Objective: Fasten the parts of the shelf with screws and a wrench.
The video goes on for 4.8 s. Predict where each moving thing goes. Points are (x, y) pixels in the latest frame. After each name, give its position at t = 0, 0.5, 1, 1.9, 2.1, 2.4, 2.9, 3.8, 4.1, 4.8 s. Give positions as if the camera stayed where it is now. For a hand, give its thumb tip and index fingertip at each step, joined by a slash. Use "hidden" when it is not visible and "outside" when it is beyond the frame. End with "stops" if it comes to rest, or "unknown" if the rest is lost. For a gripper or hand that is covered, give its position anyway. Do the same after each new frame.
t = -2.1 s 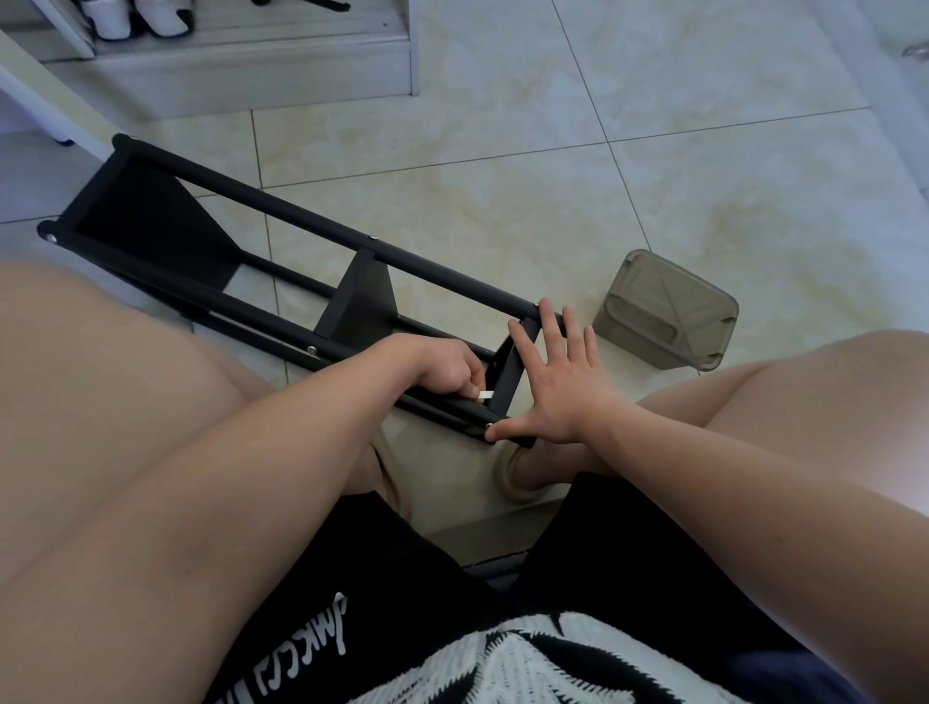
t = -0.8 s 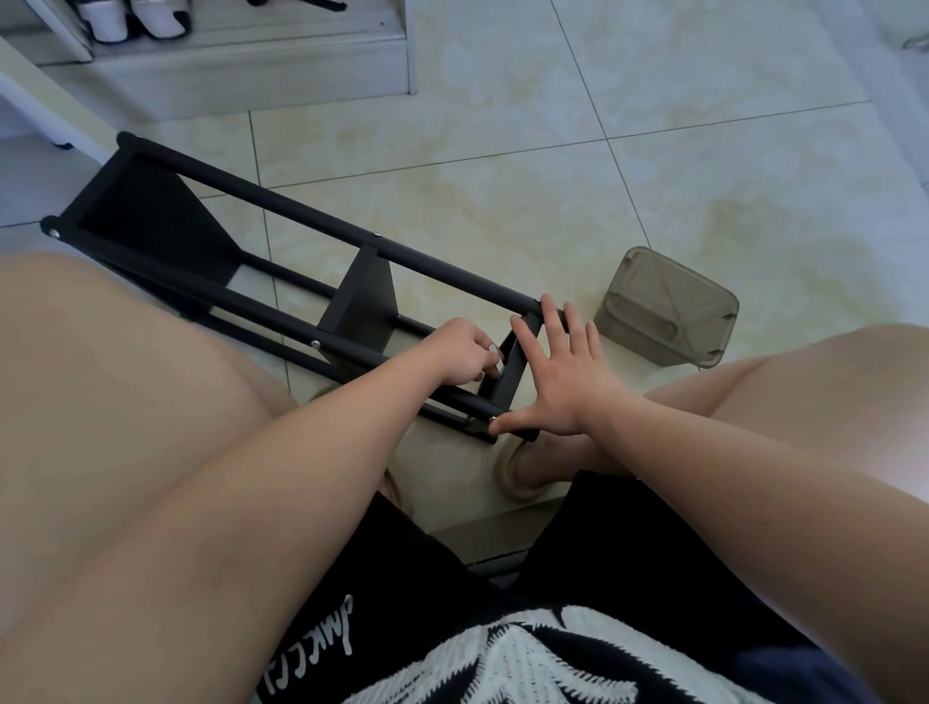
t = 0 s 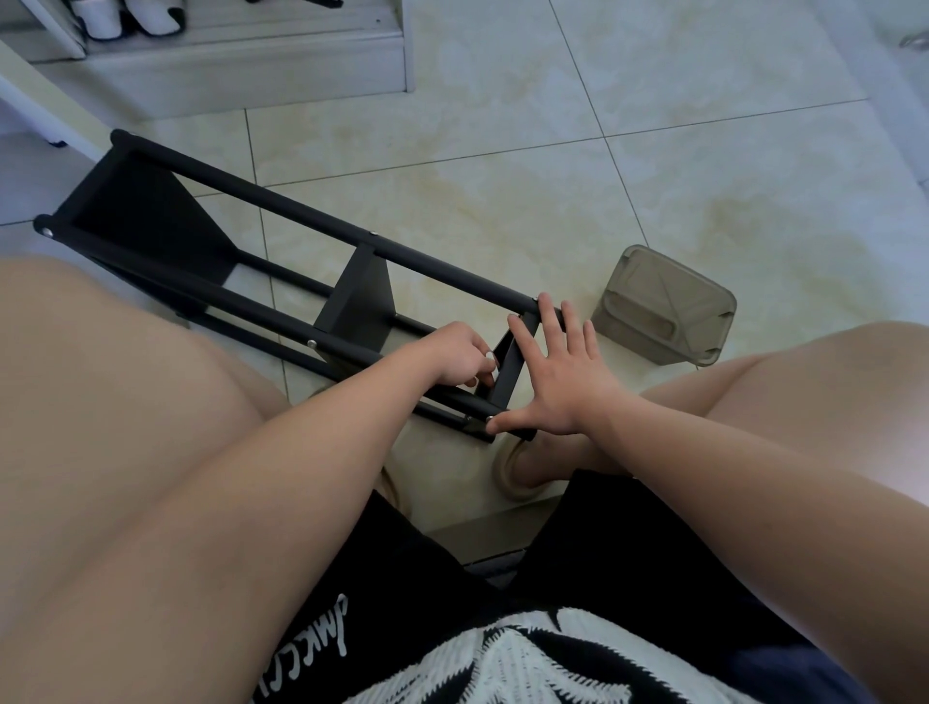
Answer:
small silver wrench: (492, 364) (492, 367) (489, 370) (485, 379) (484, 382) (483, 385) (482, 392) (490, 368) (490, 350) (490, 358)
left hand: (491, 360)/(496, 371) (490, 362)/(496, 376) (483, 361)/(488, 376) (469, 373)/(479, 385) (471, 377)/(479, 387) (471, 382)/(477, 392) (471, 388)/(476, 393) (490, 358)/(496, 363) (494, 346)/(496, 355) (496, 359)/(495, 367)

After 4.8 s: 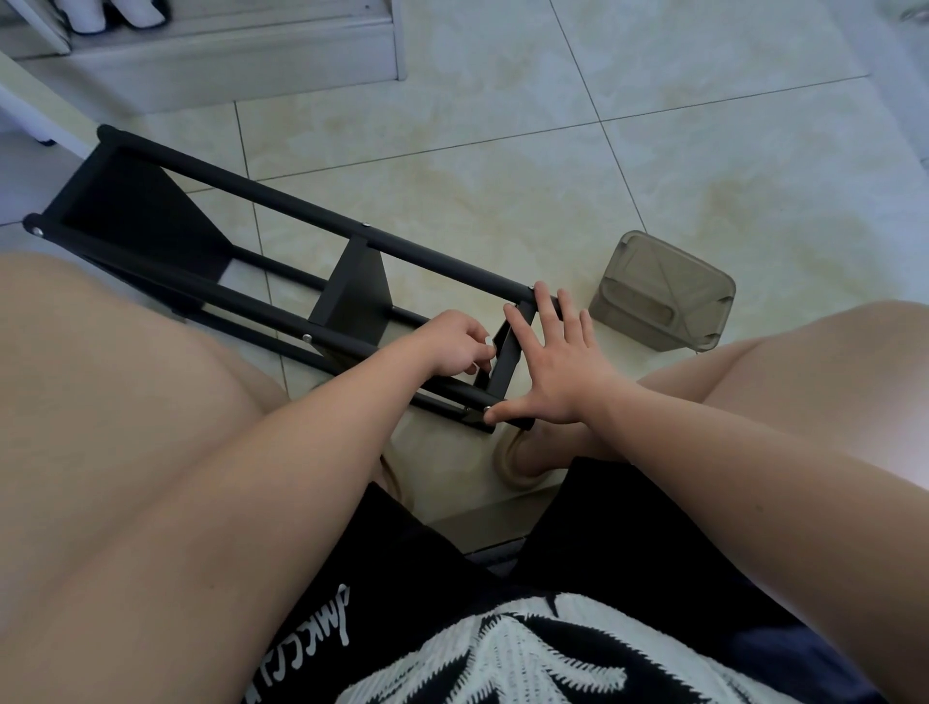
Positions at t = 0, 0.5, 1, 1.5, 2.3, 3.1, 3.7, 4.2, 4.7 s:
black three-tier shelf: (299, 282) (299, 282) (297, 284) (297, 285) (297, 284) (300, 280) (297, 278) (386, 237) (413, 258)
small silver wrench: (488, 348) (488, 351) (485, 357) (484, 362) (481, 373) (412, 301) (360, 247) (450, 220) (425, 270)
left hand: (493, 349)/(492, 357) (491, 353)/(494, 362) (485, 355)/(490, 366) (478, 357)/(488, 366) (468, 369)/(480, 379) (444, 348)/(443, 358) (342, 247)/(349, 253) (437, 222)/(444, 234) (401, 270)/(410, 279)
right hand: (481, 415)/(511, 302) (482, 415)/(511, 302) (478, 417)/(509, 304) (478, 418)/(509, 305) (479, 417)/(509, 304) (476, 396)/(510, 295) (451, 393)/(454, 370) (557, 277)/(553, 248) (505, 294)/(504, 283)

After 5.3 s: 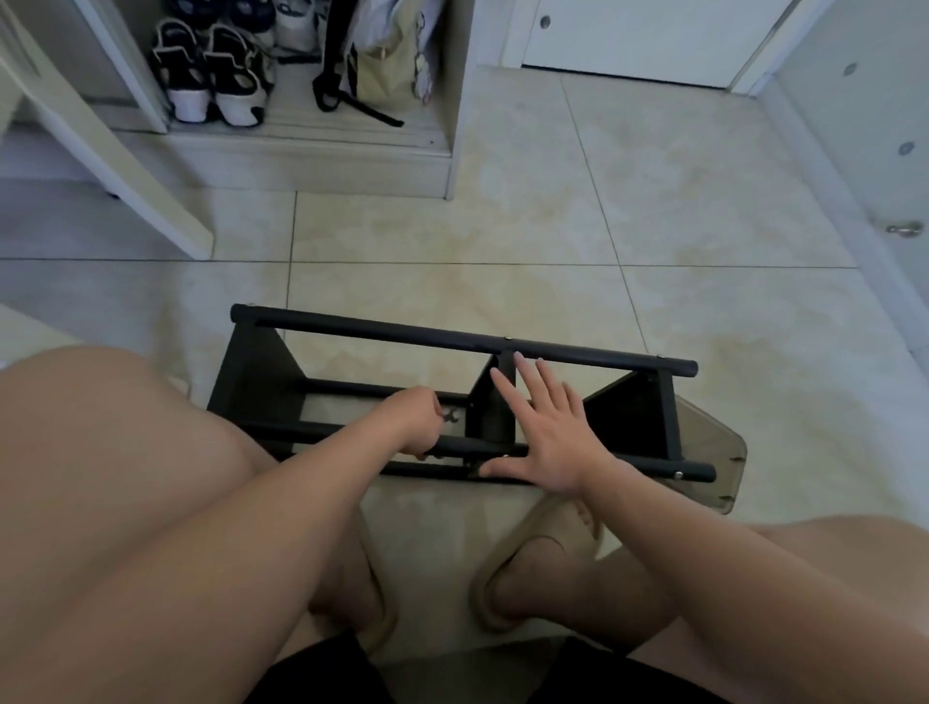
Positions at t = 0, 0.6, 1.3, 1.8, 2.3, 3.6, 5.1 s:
black three-tier shelf: (447, 399) (461, 392) stops
small silver wrench: (447, 415) (454, 436) (489, 410) (492, 402) (491, 402) (490, 411) (488, 429)
left hand: (434, 425)/(439, 428) (437, 436)/(436, 447) (492, 403)/(485, 402) (495, 395)/(490, 397) (495, 396)/(488, 395) (485, 406)/(488, 413) (478, 431)/(485, 434)

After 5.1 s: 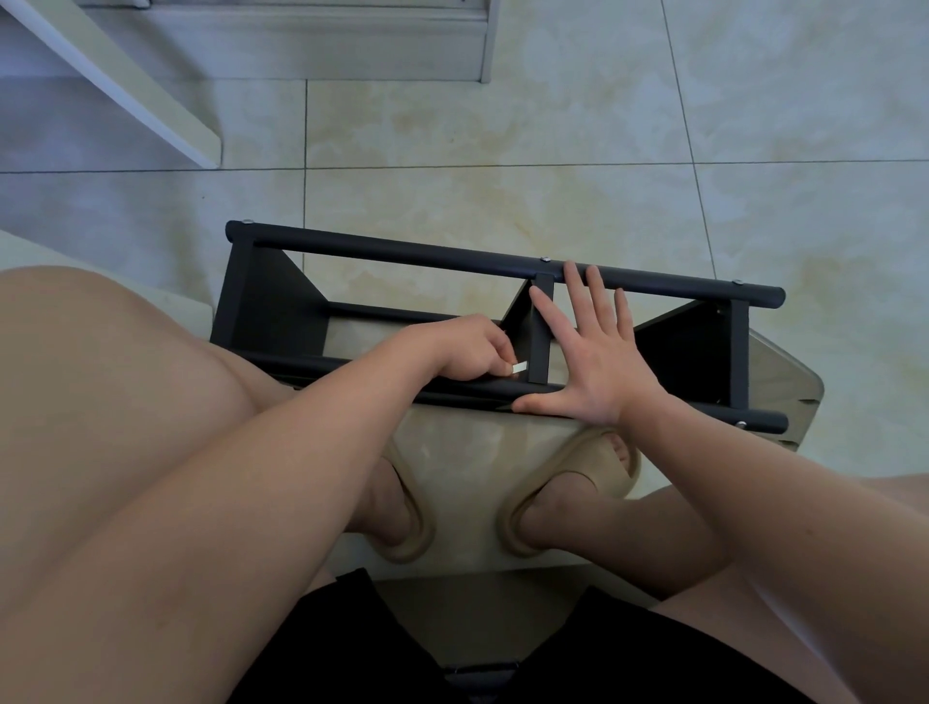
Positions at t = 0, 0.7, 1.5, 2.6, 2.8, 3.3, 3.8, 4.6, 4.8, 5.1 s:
small silver wrench: (517, 367) (520, 342) (520, 340) (520, 347) (518, 351) (518, 358) (518, 364) (511, 361) (519, 348) (518, 338)
left hand: (506, 369)/(512, 374) (527, 340)/(522, 338) (527, 337)/(519, 337) (513, 343)/(517, 349) (508, 346)/(514, 351) (502, 356)/(508, 365) (502, 368)/(513, 373) (504, 356)/(508, 359) (523, 340)/(522, 345) (526, 333)/(517, 332)

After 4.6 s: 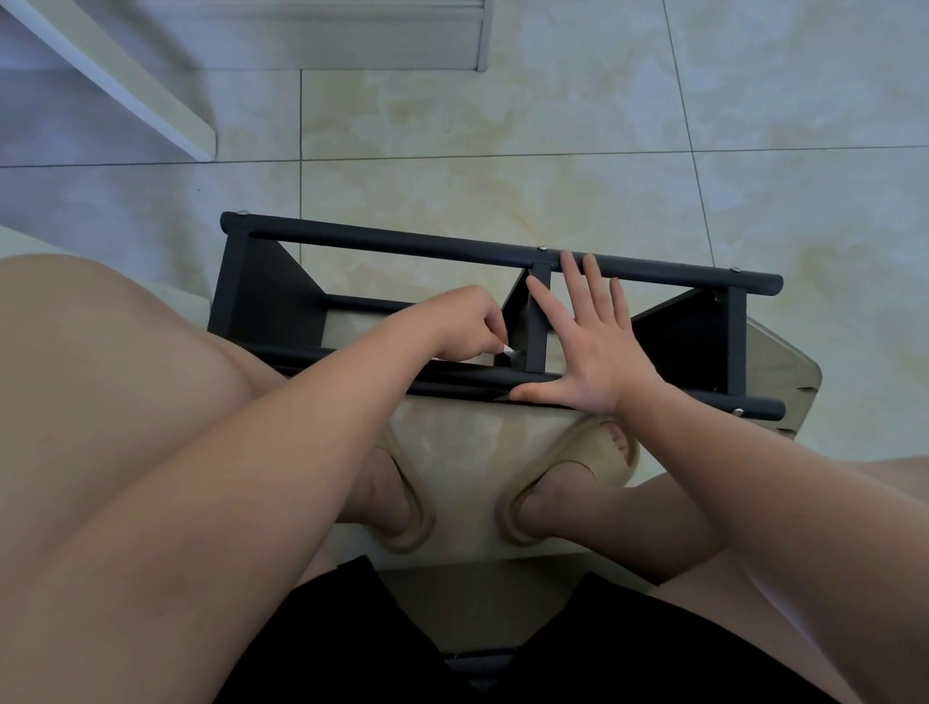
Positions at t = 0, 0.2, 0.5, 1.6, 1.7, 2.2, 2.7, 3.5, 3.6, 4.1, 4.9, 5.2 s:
black three-tier shelf: (488, 318) (487, 317) (487, 316) (486, 317) (486, 317) (486, 317) (486, 316) (487, 318) (487, 318) (483, 314) (445, 229) (416, 155)
small silver wrench: (508, 350) (516, 337) (516, 327) (518, 338) (517, 338) (518, 340) (515, 345) (515, 355) (515, 356) (501, 224) (446, 144) (418, 67)
left hand: (502, 345)/(506, 348) (520, 329)/(519, 334) (523, 322)/(514, 321) (513, 331)/(517, 334) (512, 332)/(516, 335) (507, 334)/(516, 339) (498, 344)/(511, 347) (503, 362)/(511, 362) (504, 361)/(512, 361) (467, 228)/(468, 240) (412, 153)/(419, 149) (387, 73)/(393, 69)
right hand: (507, 388)/(533, 275) (507, 388)/(532, 275) (507, 387)/(533, 274) (506, 387)/(533, 275) (506, 387)/(532, 275) (507, 388)/(532, 275) (505, 388)/(532, 275) (506, 388)/(532, 276) (506, 388)/(532, 276) (547, 287)/(563, 224) (569, 215)/(578, 199) (546, 141)/(547, 132)

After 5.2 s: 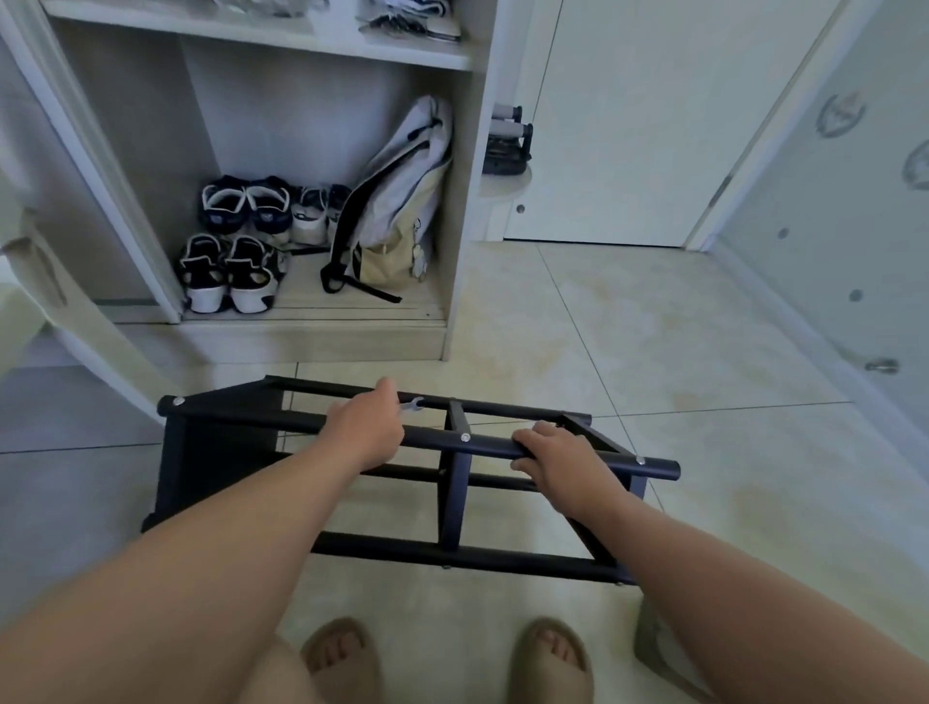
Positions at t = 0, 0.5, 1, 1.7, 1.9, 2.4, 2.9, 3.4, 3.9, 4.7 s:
black three-tier shelf: (406, 472) (413, 434) (414, 470) (404, 459) stops
small silver wrench: (409, 405) (403, 424) (407, 520) (425, 524) (430, 515) (433, 500) (435, 497) (435, 502) (432, 508) (430, 522)
left hand: (385, 410)/(390, 407) (386, 426)/(388, 427) (391, 517)/(389, 517) (416, 522)/(419, 520) (423, 517)/(421, 514) (437, 499)/(440, 501) (437, 496)/(438, 498) (439, 503)/(437, 504) (429, 510)/(433, 510) (422, 525)/(426, 528)
right hand: (512, 455)/(511, 444) (485, 471)/(489, 455) (483, 555)/(487, 534) (434, 549)/(443, 474) stops

